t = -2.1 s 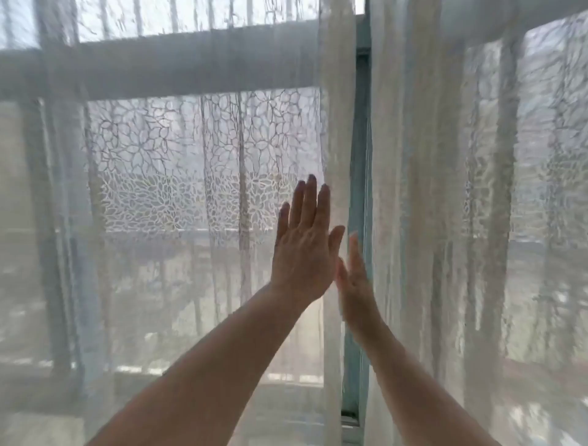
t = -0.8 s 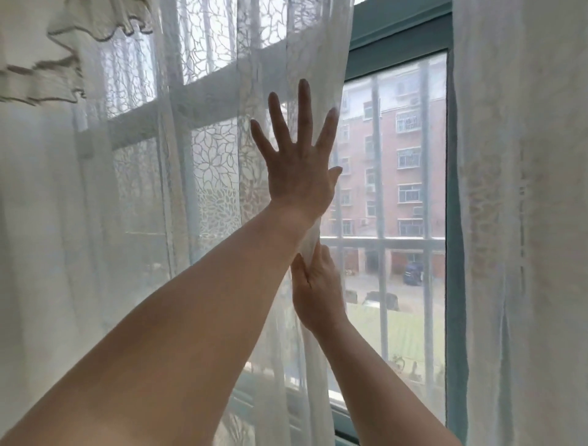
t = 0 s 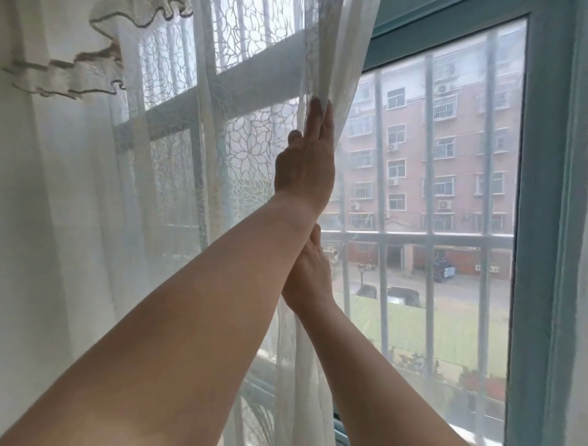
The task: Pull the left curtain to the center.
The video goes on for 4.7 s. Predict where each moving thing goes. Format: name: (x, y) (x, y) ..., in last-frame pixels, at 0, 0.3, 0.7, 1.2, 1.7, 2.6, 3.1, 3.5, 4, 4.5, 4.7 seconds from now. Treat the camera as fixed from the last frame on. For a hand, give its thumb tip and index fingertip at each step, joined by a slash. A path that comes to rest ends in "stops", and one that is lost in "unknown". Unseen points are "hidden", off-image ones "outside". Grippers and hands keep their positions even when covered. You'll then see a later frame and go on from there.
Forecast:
sheer white lace curtain: (202, 189) (182, 190) (156, 192) (127, 189) (136, 176) (146, 206) (144, 205) (139, 214) (113, 216) stops
left hand: (310, 154)/(323, 96) (278, 150)/(291, 96) (234, 166)/(246, 121) (173, 183)/(179, 144) (157, 186)/(161, 154) (173, 175)/(160, 145) (162, 174)/(158, 148) (145, 184)/(144, 158) (118, 194)/(115, 170) (118, 189)/(115, 170) (115, 197)/(113, 177)
right hand: (285, 239)/(283, 217) (259, 239)/(255, 217) (217, 249)/(211, 233) (165, 257)/(162, 238) (160, 250)/(157, 219) (136, 233)/(175, 206) (150, 240)/(158, 214) (143, 240)/(148, 215) (116, 243)/(121, 221) (115, 233)/(119, 214) (116, 237)/(118, 218)

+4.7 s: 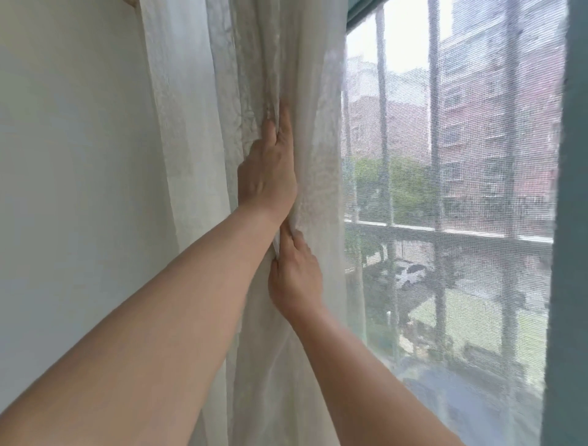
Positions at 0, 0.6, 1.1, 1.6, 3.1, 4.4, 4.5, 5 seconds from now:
sheer white lace curtain: (257, 202) (237, 195) (207, 194) (205, 191) (174, 188) (175, 175) (173, 172) (172, 185)
left hand: (278, 158)/(278, 101) (247, 168)/(245, 129) (231, 176)/(229, 144) (234, 169)/(228, 143) (200, 180)/(196, 157) (204, 182)/(194, 165) (203, 182)/(192, 165) (206, 183)/(197, 165)
right hand: (280, 260)/(282, 213) (251, 239)/(250, 206) (235, 232)/(236, 207) (216, 231)/(262, 200) (202, 231)/(200, 206) (196, 220)/(196, 203) (195, 220)/(196, 204) (201, 223)/(199, 204)

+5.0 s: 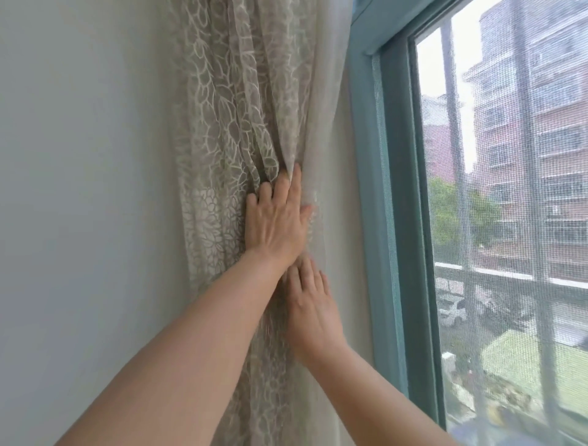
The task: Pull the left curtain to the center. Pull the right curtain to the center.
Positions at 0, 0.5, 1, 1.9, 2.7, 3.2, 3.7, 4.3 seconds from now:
sheer white lace curtain: (257, 202) (281, 203) (229, 196) (215, 204) hidden hidden hidden hidden
left hand: (309, 202)/(291, 162) (340, 179)/(319, 114) (263, 184)/(268, 137) (335, 193)/(318, 138) unknown
right hand: (297, 295)/(290, 250) (297, 303)/(326, 230) (259, 282)/(255, 238) (292, 319)/(309, 260) unknown

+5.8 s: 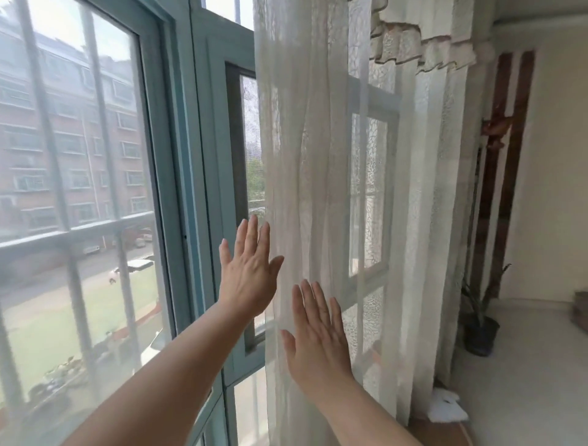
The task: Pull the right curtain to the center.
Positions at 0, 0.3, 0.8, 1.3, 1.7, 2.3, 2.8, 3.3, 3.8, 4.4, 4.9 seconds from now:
sheer white lace curtain: (363, 211) (363, 211) (360, 193) (372, 179) (375, 171) (378, 175) (382, 176) (400, 168) (406, 154) (400, 167) (409, 170)
left hand: (278, 252)/(261, 218) (296, 217)/(269, 190) (341, 178)/(300, 148) (372, 151)/(333, 123) (362, 131)/(355, 109) (379, 130)/(362, 108) (370, 136)/(368, 115) (386, 154)/(389, 134) (406, 148)/(388, 131) (400, 168)/(374, 148) (410, 170)/(391, 146)
right hand: (287, 324)/(297, 284) (279, 316)/(286, 279) (300, 264)/(298, 238) (333, 228)/(344, 199) (345, 215)/(358, 186) (346, 201)/(364, 177) (355, 198)/(370, 181) (388, 209)/(390, 191) (392, 202)/(390, 192) (367, 211)/(393, 189) (377, 210)/(396, 188)

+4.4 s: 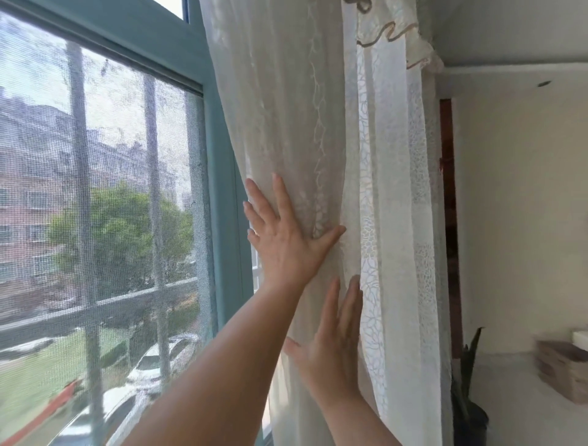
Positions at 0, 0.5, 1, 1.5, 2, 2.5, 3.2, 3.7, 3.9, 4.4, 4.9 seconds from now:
sheer white lace curtain: (345, 221) (369, 227) (363, 234) (357, 229) (368, 227) (376, 225) (386, 224) (405, 224) (415, 217) (414, 214) (413, 208)
left hand: (345, 225)/(273, 174) (367, 228)/(317, 170) (321, 214)/(301, 185) (340, 216)/(329, 183) (391, 222)/(370, 196) (410, 233)/(378, 194) (414, 223)/(390, 190) (426, 214)/(410, 188) (429, 214)/(414, 191) (422, 218)/(413, 195) (421, 217)/(414, 198)
right hand: (273, 338)/(333, 276) (303, 329)/(341, 273) (320, 338)/(323, 284) (346, 297)/(346, 258) (388, 313)/(389, 272) (389, 303)/(389, 265) (387, 276)/(401, 250) (415, 279)/(417, 245) (420, 272)/(424, 244) (420, 269)/(419, 243) (418, 265)/(421, 239)

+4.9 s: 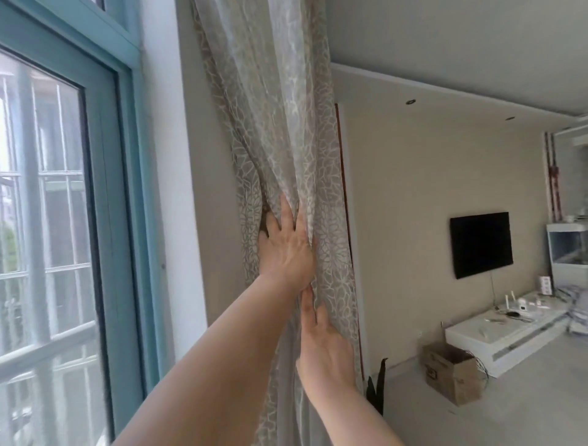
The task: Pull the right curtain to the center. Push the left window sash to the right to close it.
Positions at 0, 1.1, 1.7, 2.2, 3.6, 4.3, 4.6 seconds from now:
sheer white lace curtain: (294, 216) (297, 215) (299, 226) (301, 219) (342, 398) (342, 398) hidden
left hand: (311, 235)/(295, 195) (312, 239)/(306, 204) (309, 237)/(296, 207) (314, 236)/(302, 207) outside unknown
right hand: (311, 341)/(313, 284) (311, 325)/(309, 278) (299, 311)/(303, 273) (311, 305)/(306, 270) outside unknown

